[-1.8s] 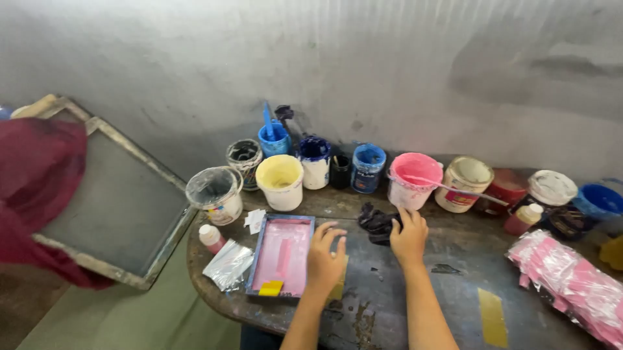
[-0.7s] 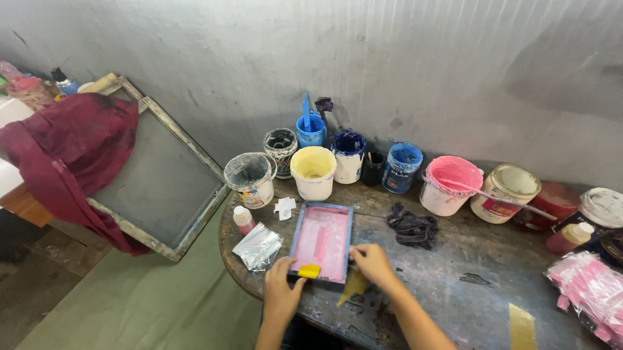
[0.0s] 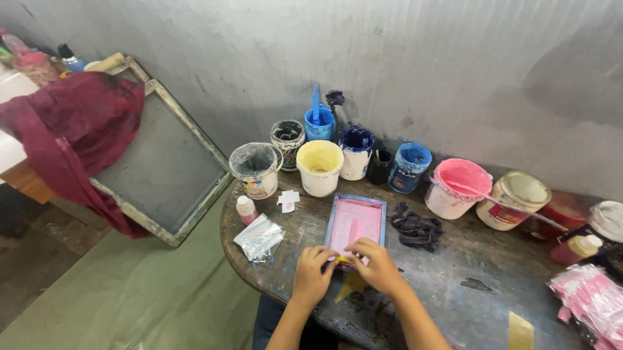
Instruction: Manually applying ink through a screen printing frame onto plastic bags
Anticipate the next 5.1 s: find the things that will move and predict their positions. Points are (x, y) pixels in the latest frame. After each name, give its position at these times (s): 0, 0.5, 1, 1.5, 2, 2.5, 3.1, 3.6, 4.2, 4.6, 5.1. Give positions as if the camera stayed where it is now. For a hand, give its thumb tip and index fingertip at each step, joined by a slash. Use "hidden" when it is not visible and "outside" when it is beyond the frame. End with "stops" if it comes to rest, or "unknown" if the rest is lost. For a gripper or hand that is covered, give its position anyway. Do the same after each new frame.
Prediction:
small blue screen printing frame: (356, 232) (352, 234) (352, 234) (352, 234) (352, 234) (357, 235) (373, 227) (345, 211) (387, 224) (391, 230) (391, 231)
small yellow squeegee: (343, 260) (301, 209) (284, 195) stops
dark cloth rag: (417, 227) (417, 227) (417, 227) (417, 227) (417, 227) (417, 227) (417, 227) (408, 224) (435, 227) (414, 237) (406, 226)
left hand: (336, 261)/(337, 255) (290, 215)/(289, 208) (278, 200)/(278, 198) (275, 201)/(273, 195) (294, 211)/(297, 211) (346, 272)/(329, 233) (343, 255)/(331, 252) (312, 239)/(309, 246) (352, 228)/(344, 236) (352, 233)/(344, 241) (353, 234)/(347, 244)
right hand: (347, 256)/(344, 251) (344, 256)/(337, 249) (349, 253)/(342, 246) (348, 254)/(341, 247) (379, 237)/(372, 229) (393, 240)/(384, 231) (416, 227)/(402, 217) (398, 236)/(404, 218) (438, 229)/(437, 214) (400, 238)/(401, 224) (389, 236)/(383, 234)

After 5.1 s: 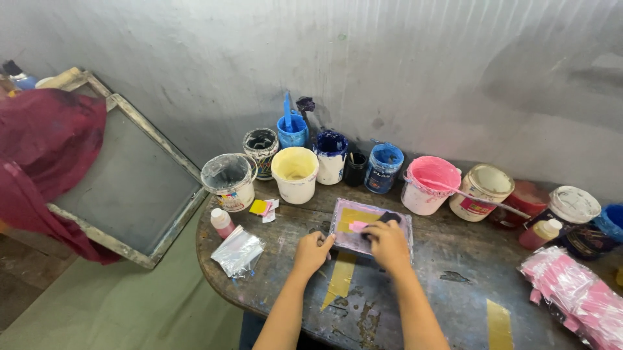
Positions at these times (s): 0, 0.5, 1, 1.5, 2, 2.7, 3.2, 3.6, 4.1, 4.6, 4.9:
small blue screen printing frame: (371, 231) (373, 231) (373, 231) (374, 232) (375, 233) (376, 231) (376, 229) (379, 249) (382, 259) stops
dark cloth rag: (386, 225) (377, 229) (411, 235) (393, 231) (370, 230) (421, 232) (421, 231) (419, 233) (419, 234) (413, 235) (383, 232)
left hand: (334, 237)/(328, 248) (337, 239)/(328, 248) (338, 239)/(329, 247) (336, 240)/(328, 248) (336, 241)/(328, 249) (339, 241)/(331, 242) (335, 225)/(334, 223) (345, 262)/(347, 220) (343, 263)/(348, 233) stops
right hand: (370, 236)/(363, 235) (355, 234)/(350, 230) (403, 235)/(402, 234) (377, 235)/(373, 235) (348, 243)/(344, 239) (412, 231)/(409, 225) (415, 233)/(410, 227) (412, 234)/(407, 226) (414, 237)/(414, 229) (398, 233)/(400, 227) (361, 239)/(357, 234)

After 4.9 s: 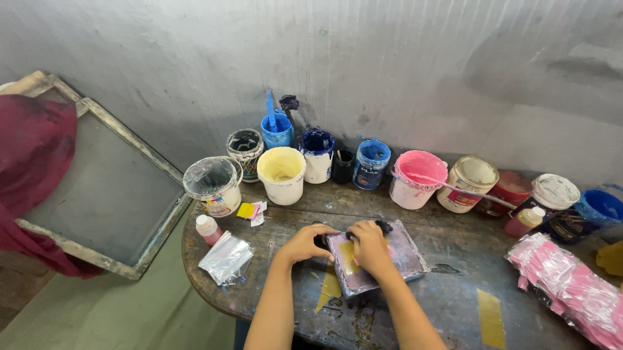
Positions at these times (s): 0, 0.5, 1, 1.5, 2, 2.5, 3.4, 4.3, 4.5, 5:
dark cloth rag: (374, 228) (404, 226) (381, 226) (407, 237) (400, 235) (422, 230) (394, 225) (400, 224) stops
left hand: (334, 262)/(337, 233) (336, 256)/(337, 230) (335, 256)/(336, 231) (335, 256)/(337, 231) (336, 247)/(337, 230) (336, 247)/(337, 231) (337, 239)/(337, 229) stops
right hand: (353, 237)/(348, 232) (397, 227)/(397, 225) (369, 233)/(364, 232) (409, 221)/(405, 220) (400, 222)/(400, 222) (437, 218)/(443, 224) (394, 230)/(385, 226) (404, 232)/(394, 227) (393, 235)/(389, 228) (408, 231)/(398, 226)

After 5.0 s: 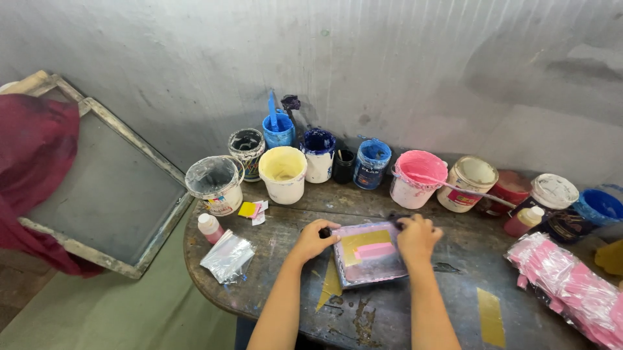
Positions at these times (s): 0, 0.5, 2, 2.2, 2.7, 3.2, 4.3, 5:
dark cloth rag: (402, 222) (398, 224) (401, 222) (383, 224) (397, 223) (365, 226) (367, 223) (358, 224)
left hand: (337, 239)/(339, 226) (337, 239)/(339, 227) (338, 239)/(340, 227) (339, 240)/(340, 227) (339, 240)/(340, 227) (340, 240)/(339, 226) (340, 241)/(335, 212) (342, 240)/(338, 214)
right hand: (408, 230)/(399, 225) (398, 230)/(389, 226) (405, 229)/(396, 225) (380, 231)/(370, 229) (401, 230)/(392, 226) (355, 236)/(346, 235) (369, 232)/(356, 226) (358, 233)/(346, 229)

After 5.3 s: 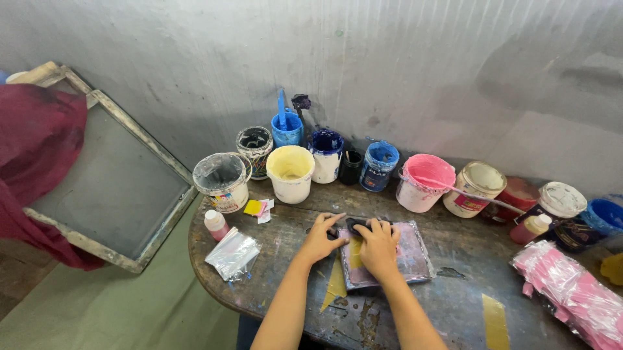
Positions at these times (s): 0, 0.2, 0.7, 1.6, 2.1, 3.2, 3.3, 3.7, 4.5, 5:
dark cloth rag: (366, 227) (365, 228) (372, 228) (367, 234) (369, 236) (400, 234) (398, 239) (406, 241) (389, 242) (389, 239)
left hand: (347, 242)/(345, 214) (346, 241)/(344, 215) (342, 242)/(344, 216) (344, 245)/(340, 210) (345, 247)/(341, 213) (344, 254)/(344, 220) (345, 254)/(345, 221) (338, 251)/(348, 232) (345, 252)/(347, 234) (345, 253)/(348, 233)
right hand: (367, 238)/(355, 231) (357, 239)/(349, 235) (367, 234)/(360, 229) (342, 234)/(342, 233) (347, 238)/(343, 240) (379, 226)/(379, 226) (373, 227)/(373, 228) (405, 228)/(407, 226) (385, 227)/(387, 224) (365, 229)/(366, 228)

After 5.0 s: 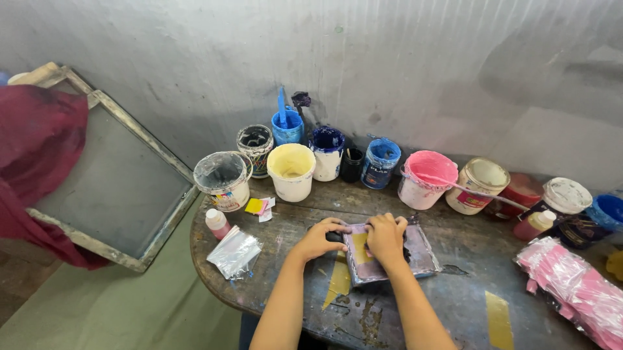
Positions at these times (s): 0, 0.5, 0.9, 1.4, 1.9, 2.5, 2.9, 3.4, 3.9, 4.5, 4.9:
small blue screen printing frame: (390, 252) (391, 252) (389, 253) (390, 253) (390, 250) (382, 247) (380, 246) (375, 239) (377, 233) stops
dark cloth rag: (391, 237) (392, 240) (375, 239) (375, 240) (414, 255) (385, 251) (416, 268) (404, 253) (406, 251) (406, 249) (422, 258)
left hand: (347, 251)/(350, 231) (348, 251)/(350, 232) (348, 242)/(349, 224) (349, 236)/(346, 231) (347, 230)/(351, 227) (339, 224)/(347, 218) (338, 223)/(349, 217) (335, 215)/(342, 208) (337, 209)/(344, 205) (347, 211)/(345, 202) (346, 210)/(345, 204)
right hand: (367, 227)/(368, 226) (392, 224)/(391, 223) (352, 231)/(352, 227) (355, 233)/(353, 230) (417, 242)/(417, 237) (359, 265)/(351, 255) (411, 256)/(408, 251) (390, 238)/(386, 235) (398, 235)/(398, 233) (407, 232)/(406, 227) (424, 249)/(419, 245)

